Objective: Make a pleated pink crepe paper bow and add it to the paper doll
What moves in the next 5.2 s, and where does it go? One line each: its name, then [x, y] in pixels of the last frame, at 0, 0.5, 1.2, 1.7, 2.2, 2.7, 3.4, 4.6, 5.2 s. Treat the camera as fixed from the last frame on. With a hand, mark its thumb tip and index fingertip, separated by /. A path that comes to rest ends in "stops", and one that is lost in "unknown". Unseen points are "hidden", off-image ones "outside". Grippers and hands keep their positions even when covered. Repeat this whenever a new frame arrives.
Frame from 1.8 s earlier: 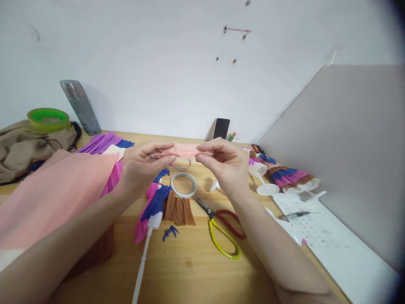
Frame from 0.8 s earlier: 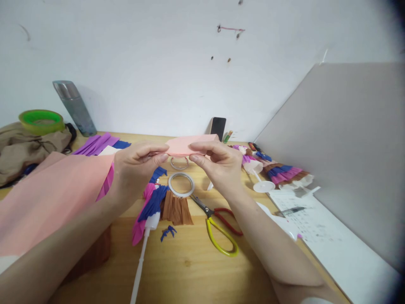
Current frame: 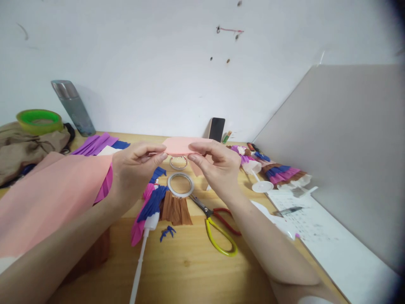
small pink crepe paper piece: [179, 146] [179, 148] [180, 150] [181, 154] [181, 149] [181, 150] [181, 150] [185, 157] [167, 163]
left hand: [165, 154]/[165, 151] [167, 154]/[164, 153] [171, 154]/[167, 156] [169, 157]/[166, 156] [171, 158]/[166, 157] [172, 160]/[166, 160] [169, 157]/[164, 158] [182, 179]/[176, 190] [174, 157]/[169, 160]
right hand: [189, 153]/[189, 149] [189, 153]/[187, 155] [190, 151]/[190, 153] [190, 153]/[191, 156] [191, 154]/[195, 157] [190, 155]/[195, 158] [191, 156]/[194, 161] [197, 153]/[193, 143] [186, 170]/[181, 172]

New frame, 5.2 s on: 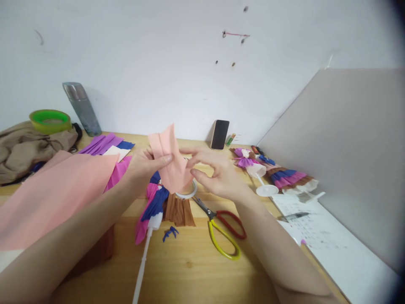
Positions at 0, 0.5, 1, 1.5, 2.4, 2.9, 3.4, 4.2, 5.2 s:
small pink crepe paper piece: [173, 164] [188, 180] [190, 178] [188, 153] [180, 162] [180, 161] [181, 157] [181, 151] [178, 149]
left hand: [179, 158]/[174, 160] [178, 169]/[169, 176] [187, 171]/[176, 174] [166, 157]/[174, 155] [176, 160]/[171, 162] [168, 157]/[161, 155] [175, 159]/[172, 158] [174, 160]/[173, 152] [170, 158]/[170, 157]
right hand: [191, 171]/[186, 172] [203, 154]/[202, 163] [205, 152]/[200, 154] [217, 154]/[210, 152] [191, 152]/[193, 157] [196, 152]/[200, 150] [197, 151]/[201, 144] [192, 158]/[192, 148] [195, 154]/[193, 154]

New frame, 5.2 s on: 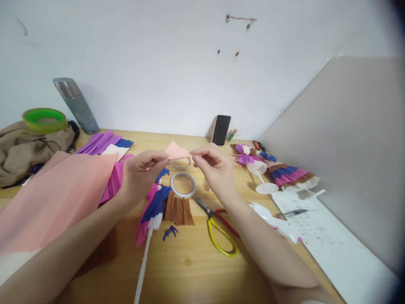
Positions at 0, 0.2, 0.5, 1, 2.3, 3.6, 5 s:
small pink crepe paper piece: [177, 152] [177, 155] [178, 157] [180, 162] [177, 159] [176, 164] [181, 178]
left hand: [169, 161]/[168, 160] [170, 161]/[166, 160] [169, 161]/[165, 162] [171, 163]/[168, 162] [166, 163]/[175, 160] [175, 167]/[173, 162] [181, 174]/[180, 172]
right hand: [194, 157]/[192, 157] [191, 158]/[193, 158] [193, 160]/[199, 162] [193, 160]/[202, 162] [189, 161]/[183, 165] [187, 163]/[183, 169] [180, 171]/[181, 177]

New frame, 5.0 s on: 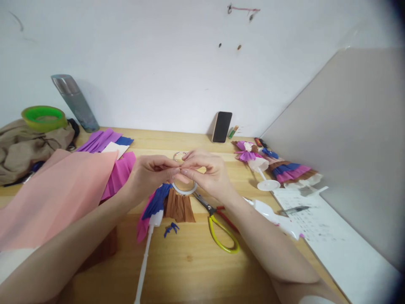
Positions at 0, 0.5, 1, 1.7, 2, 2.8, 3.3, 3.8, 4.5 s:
small pink crepe paper piece: [182, 175] [177, 169] [178, 175] [179, 166] [178, 164] [179, 163] [180, 161] stops
left hand: [182, 171]/[180, 169] [173, 163]/[173, 159] [180, 167]/[178, 169] [174, 163]/[170, 164] [173, 161]/[169, 159] [171, 166]/[171, 155] [178, 162]/[178, 157] [179, 161]/[177, 166] [170, 154]/[165, 148]
right hand: [180, 168]/[181, 174] [186, 162]/[187, 166] [184, 165]/[182, 162] [191, 156]/[192, 157] [192, 154]/[191, 155] [193, 153]/[191, 155] [194, 153]/[191, 154] [190, 156]/[188, 153] [192, 156]/[194, 159]

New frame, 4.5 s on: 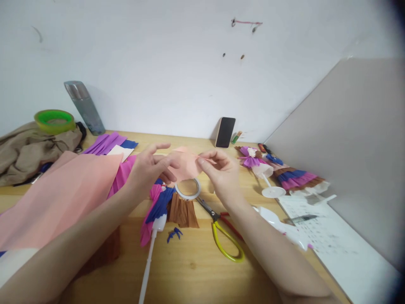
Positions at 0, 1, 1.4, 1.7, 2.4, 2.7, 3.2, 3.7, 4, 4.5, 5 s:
small pink crepe paper piece: [185, 163] [184, 176] [186, 176] [188, 178] [190, 179] [189, 178] [187, 170] [188, 154] [188, 157] stops
left hand: [176, 158]/[171, 152] [185, 175]/[186, 183] [181, 172]/[178, 162] [183, 172]/[183, 160] [180, 165]/[183, 165] [179, 164]/[182, 164] [180, 161]/[181, 160] [176, 160]/[173, 159] stops
right hand: [198, 160]/[200, 164] [187, 180]/[184, 155] [192, 169]/[196, 172] [192, 168]/[196, 173] [195, 167]/[191, 155] [193, 164]/[193, 162] [194, 159]/[197, 161] [197, 162]/[202, 165] [198, 161]/[203, 164] stops

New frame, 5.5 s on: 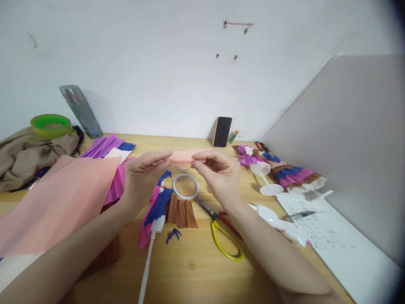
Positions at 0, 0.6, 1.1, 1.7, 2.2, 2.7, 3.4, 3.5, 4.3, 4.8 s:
left hand: [172, 161]/[173, 156] [166, 160]/[173, 161] [173, 161]/[169, 161] [175, 163]/[169, 162] [175, 165]/[171, 162] [169, 162]/[168, 163] [173, 166]/[169, 166] [171, 164]/[168, 164] stops
right hand: [193, 161]/[194, 160] [194, 160]/[190, 161] [194, 160]/[196, 162] [195, 161]/[197, 165] [196, 162]/[199, 167] [191, 163]/[199, 166] [194, 164]/[200, 171] [193, 165]/[199, 172] [192, 162]/[199, 167] [197, 163]/[199, 171]

